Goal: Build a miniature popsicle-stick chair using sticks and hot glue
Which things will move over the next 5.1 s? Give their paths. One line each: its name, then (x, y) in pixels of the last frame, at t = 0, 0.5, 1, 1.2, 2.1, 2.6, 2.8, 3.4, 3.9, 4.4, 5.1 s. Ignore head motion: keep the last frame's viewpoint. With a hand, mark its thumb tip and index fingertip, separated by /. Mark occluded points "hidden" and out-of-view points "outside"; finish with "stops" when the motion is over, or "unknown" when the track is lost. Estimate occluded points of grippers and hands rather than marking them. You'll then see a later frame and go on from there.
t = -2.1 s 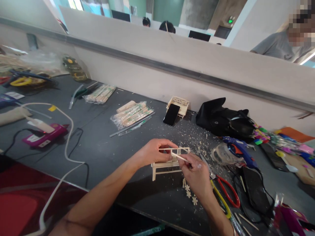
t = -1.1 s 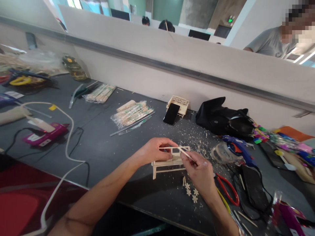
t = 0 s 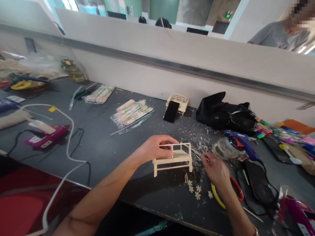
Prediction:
long thin wooden stick: (198, 153) (190, 155) (189, 155) (188, 156) (188, 156) (189, 157) (188, 156) (194, 152) (190, 150) stops
right hand: (203, 154)/(200, 159) (202, 156)/(198, 157) (198, 155)/(195, 156) (196, 155)/(192, 157) (196, 156)/(191, 156) (195, 156)/(191, 156) (195, 156)/(191, 156) (198, 150)/(196, 154) (201, 149)/(197, 150) (176, 160)/(174, 159) (174, 156)/(172, 161)

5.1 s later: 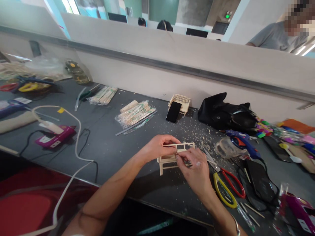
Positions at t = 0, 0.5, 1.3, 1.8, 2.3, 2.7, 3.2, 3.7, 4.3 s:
left hand: (178, 151)/(181, 147) (180, 148)/(174, 153) stops

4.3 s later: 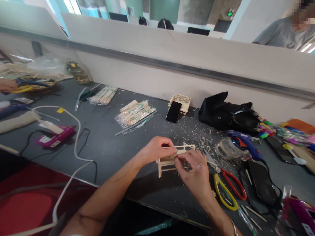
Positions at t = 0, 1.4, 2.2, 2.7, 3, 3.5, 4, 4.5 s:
short wooden stick piece: hidden hidden hidden hidden hidden hidden (196, 132) (183, 151)
left hand: (176, 151)/(171, 155) (176, 152)/(172, 154) (180, 150)/(173, 153) (179, 145)/(170, 153) stops
right hand: (178, 157)/(176, 161) (178, 157)/(176, 161) (191, 155)/(188, 159) (195, 138)/(193, 141) (172, 137)/(173, 138) (166, 144)/(167, 143) (194, 127)/(194, 132) (185, 148)/(183, 153)

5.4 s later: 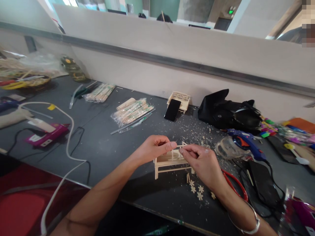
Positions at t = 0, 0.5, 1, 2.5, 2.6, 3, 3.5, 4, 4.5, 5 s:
left hand: (177, 144)/(167, 153) (177, 144)/(166, 153) (179, 145)/(167, 152) (177, 144)/(175, 153) (177, 144)/(175, 153) (178, 144)/(175, 153) (175, 143)/(177, 149) (175, 142)/(172, 154) (176, 142)/(166, 157) (175, 143)/(169, 156)
right hand: (182, 150)/(181, 156) (182, 149)/(180, 156) (183, 149)/(180, 156) (182, 150)/(181, 158) (182, 150)/(181, 158) (187, 148)/(185, 158) (209, 157)/(209, 166) (203, 158)/(199, 160) (213, 153)/(202, 148) (214, 153)/(209, 156)

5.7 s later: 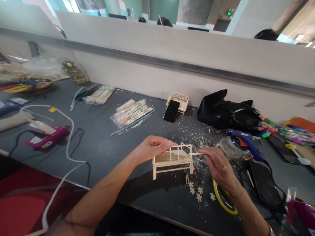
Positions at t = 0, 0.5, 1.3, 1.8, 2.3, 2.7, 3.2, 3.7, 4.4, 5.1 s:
long thin wooden stick: (196, 154) (190, 157) (189, 158) (189, 158) (189, 158) (184, 156) (174, 161) (170, 160) (167, 161) (164, 160)
left hand: (172, 143)/(163, 158) (174, 143)/(160, 157) (174, 143)/(161, 156) (174, 145)/(161, 157) (173, 144)/(160, 156) (172, 142)/(172, 153) (173, 141)/(175, 150) (174, 142)/(176, 148) (174, 142)/(175, 150) (173, 142)/(175, 150)
right hand: (205, 155)/(195, 151) (197, 156)/(188, 151) (196, 157)/(190, 156) (195, 157)/(191, 156) (195, 157)/(191, 156) (195, 162)/(190, 159) (179, 162)/(174, 162) stops

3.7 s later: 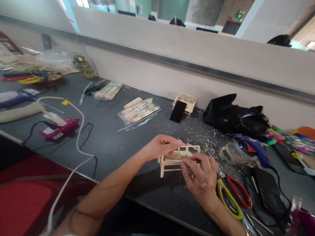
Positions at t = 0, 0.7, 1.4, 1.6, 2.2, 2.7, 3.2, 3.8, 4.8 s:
long thin wooden stick: (186, 159) (184, 160) (186, 159) (206, 155) (206, 171) (229, 184) stops
small wooden flower ornament: (196, 185) (196, 185) (196, 185) (196, 185) (196, 185) (195, 184) (197, 169) (187, 156) (185, 156)
left hand: (183, 143)/(184, 149) (183, 143)/(182, 151) (182, 142)/(182, 150) (181, 142)/(181, 152) (181, 142)/(182, 150) (181, 142)/(179, 153) (183, 142)/(181, 151) (183, 142)/(180, 152) (183, 143)/(183, 149)
right hand: (186, 161)/(182, 160) (183, 161)/(180, 160) (185, 161)/(182, 160) (211, 156)/(209, 156) (206, 174)/(204, 179) (196, 180)/(195, 185) (203, 163)/(201, 168) (189, 153)/(185, 156) (187, 153)/(182, 157)

